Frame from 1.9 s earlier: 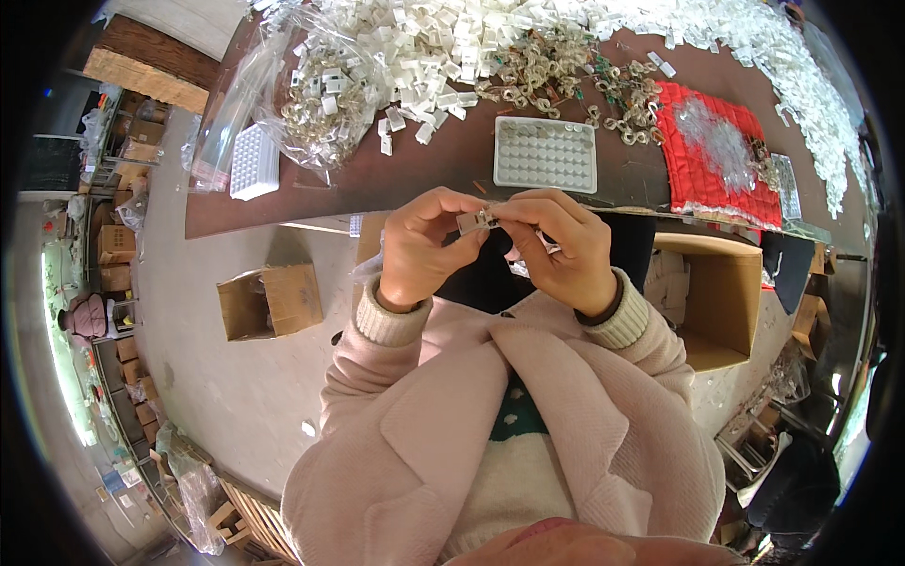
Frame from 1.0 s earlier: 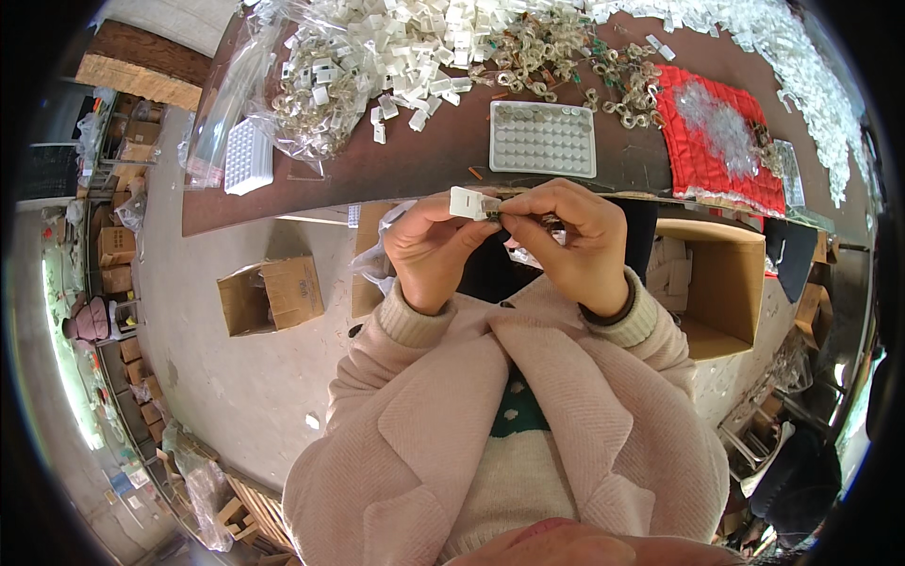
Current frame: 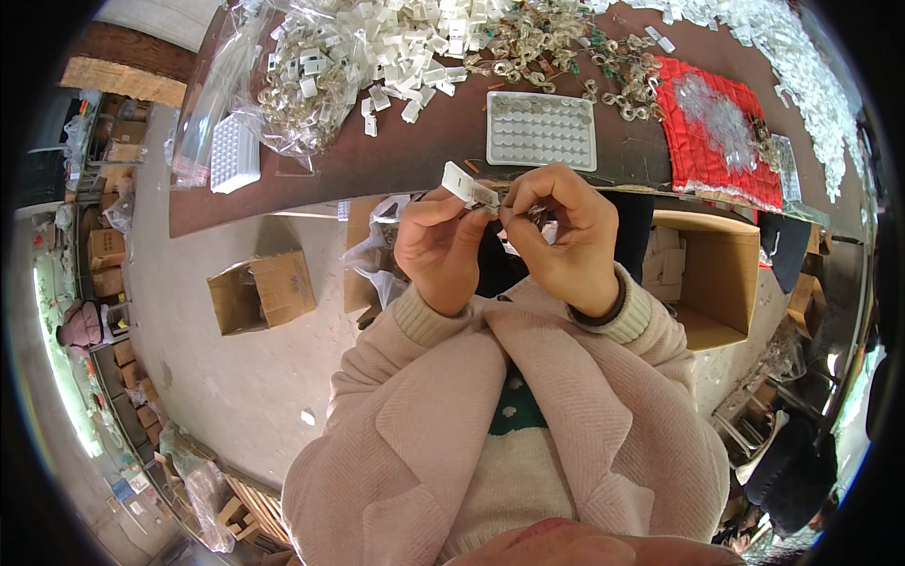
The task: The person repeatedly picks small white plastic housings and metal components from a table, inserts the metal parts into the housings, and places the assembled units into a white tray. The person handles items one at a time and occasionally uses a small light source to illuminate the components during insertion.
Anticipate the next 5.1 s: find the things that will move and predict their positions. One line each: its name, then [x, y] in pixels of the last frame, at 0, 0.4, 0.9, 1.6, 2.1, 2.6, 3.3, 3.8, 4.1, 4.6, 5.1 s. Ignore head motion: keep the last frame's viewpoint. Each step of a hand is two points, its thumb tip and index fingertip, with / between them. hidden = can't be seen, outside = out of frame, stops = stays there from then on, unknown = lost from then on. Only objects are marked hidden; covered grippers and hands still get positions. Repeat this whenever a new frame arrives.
white hinged plastic housing: [467, 187] [462, 177] [451, 156] [470, 152] [478, 157] [469, 156] [473, 168] [494, 179] [487, 197] [484, 197] [499, 198]
coiled LED wire string: [537, 215] [514, 200] [483, 203] [494, 207] [497, 216] [492, 209] [490, 217] [499, 233] [499, 244] [494, 238] [502, 236]
silver button battery: hidden hidden [525, 106] [475, 167] hidden hidden hidden hidden hidden hidden hidden
silver button battery: hidden hidden hidden hidden hidden [509, 111] [475, 185] hidden hidden hidden hidden
left hand: [480, 219]/[455, 208] [454, 206]/[449, 197] [444, 175]/[442, 164] [462, 183]/[461, 169] [465, 185]/[466, 176] [456, 175]/[456, 166] [459, 186]/[466, 181] [469, 195]/[480, 190] [454, 196]/[477, 176] [458, 196]/[483, 175] [478, 189]/[488, 192]
right hand: [508, 217]/[516, 205] [493, 217]/[510, 192] [543, 111]/[535, 99] [502, 176]/[491, 161] [505, 188]/[486, 167] [525, 112]/[522, 100] [495, 195]/[486, 178] [504, 170]/[491, 160] [496, 214]/[490, 188] [500, 207]/[491, 194] [608, 168]/[605, 154]

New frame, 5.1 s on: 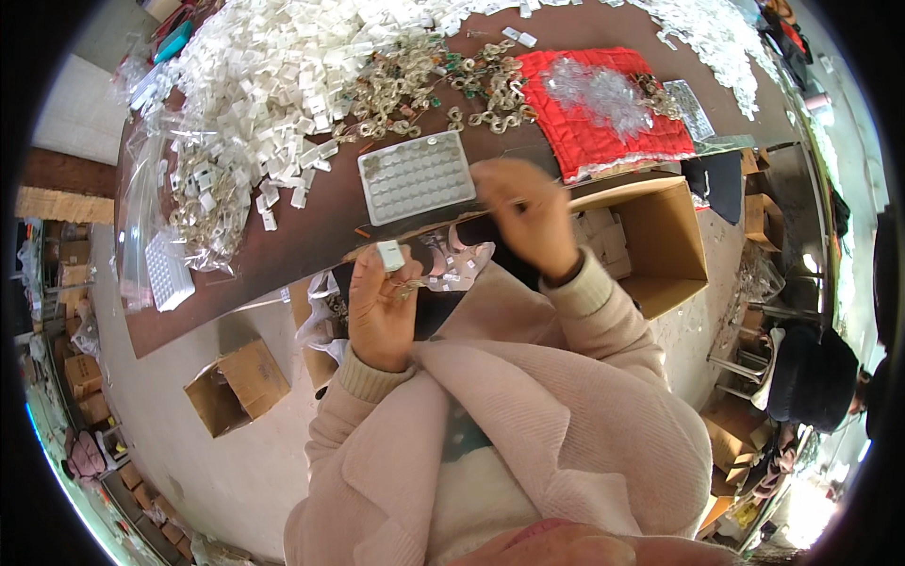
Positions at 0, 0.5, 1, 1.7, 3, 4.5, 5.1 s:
white hinged plastic housing: [390, 256] [394, 255] [404, 256] [410, 259] hidden hidden hidden
white hinged plastic housing: [298, 197] [298, 197] [298, 197] [298, 197] [298, 197] [298, 211] [351, 245]
coiled LED wire string: [403, 290] [404, 289] [421, 285] hidden [402, 306] hidden hidden
coiled LED wire string: hidden hidden hidden hidden hidden [415, 235] [432, 246]
left hand: [368, 256]/[380, 254] [372, 258]/[382, 245] [385, 263]/[390, 243] [388, 259]/[391, 245] [398, 265]/[397, 248] [307, 203]/[294, 194] [370, 259]/[355, 240]
right hand: [488, 190]/[480, 178] [576, 109]/[576, 104] [418, 239]/[410, 238] [435, 241]/[422, 231] [415, 265]/[394, 247] [417, 231]/[407, 217] [397, 246]/[387, 236]

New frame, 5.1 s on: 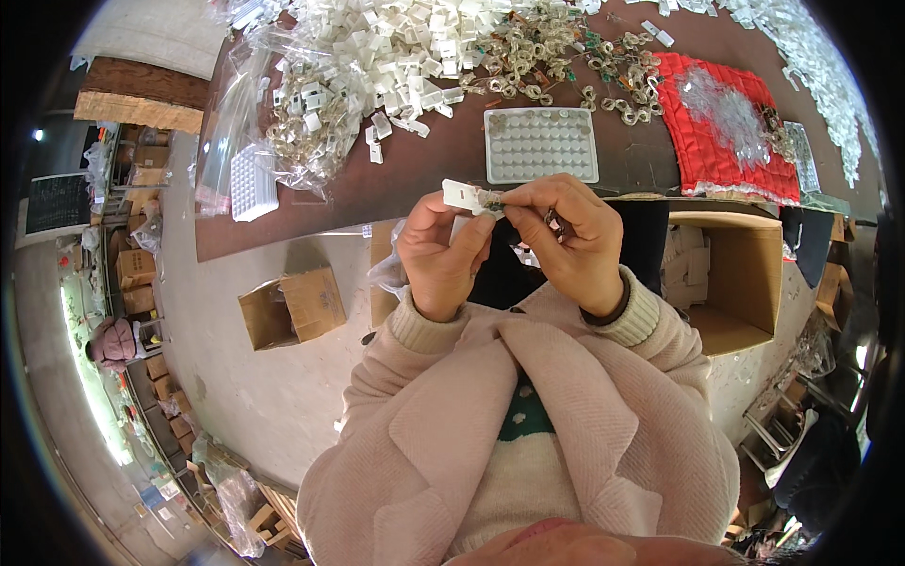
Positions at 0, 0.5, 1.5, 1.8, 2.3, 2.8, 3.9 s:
white hinged plastic housing: [467, 197] [461, 206] [453, 196] [450, 177] [447, 172] stops
coiled LED wire string: [552, 219] [544, 238] [527, 235] [505, 210] [492, 220] stops
silver button battery: hidden hidden hidden hidden [498, 132] [490, 151] hidden
left hand: [481, 215]/[470, 192] [478, 234]/[457, 216] [459, 225]/[451, 216] [457, 199]/[452, 188] [450, 195]/[448, 185] [451, 192]/[447, 179] [449, 189]/[453, 179]
right hand: [515, 210]/[509, 197] [501, 243]/[494, 218] [492, 236]/[487, 213] [518, 173]/[506, 151] [509, 134]/[504, 126] [498, 149]/[493, 138] [493, 164]/[481, 144]

